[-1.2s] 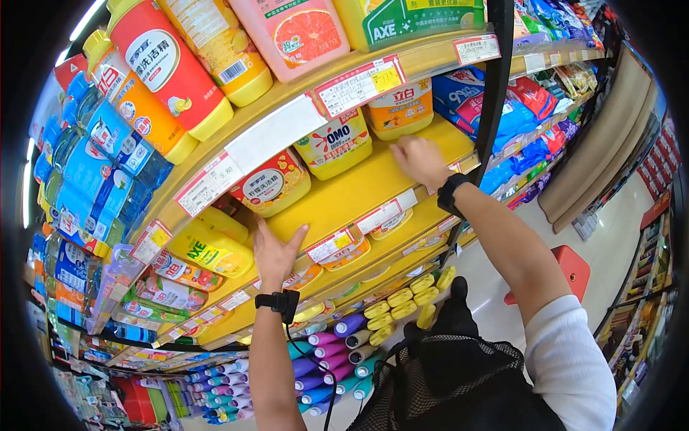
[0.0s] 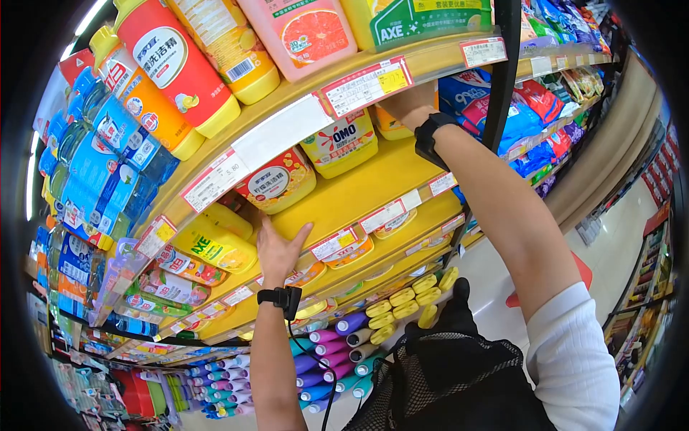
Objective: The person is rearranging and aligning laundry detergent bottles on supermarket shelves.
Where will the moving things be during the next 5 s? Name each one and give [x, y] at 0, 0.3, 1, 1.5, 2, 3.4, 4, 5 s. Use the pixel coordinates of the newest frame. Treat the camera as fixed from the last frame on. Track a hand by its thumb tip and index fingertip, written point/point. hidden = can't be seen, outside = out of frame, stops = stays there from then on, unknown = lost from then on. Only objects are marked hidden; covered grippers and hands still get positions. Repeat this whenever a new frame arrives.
right hand: [368, 80]/[377, 58] [371, 82]/[385, 48] [379, 73]/[388, 51] [393, 67]/[398, 50] [419, 116]/[427, 125] [425, 140]/[435, 153] stops

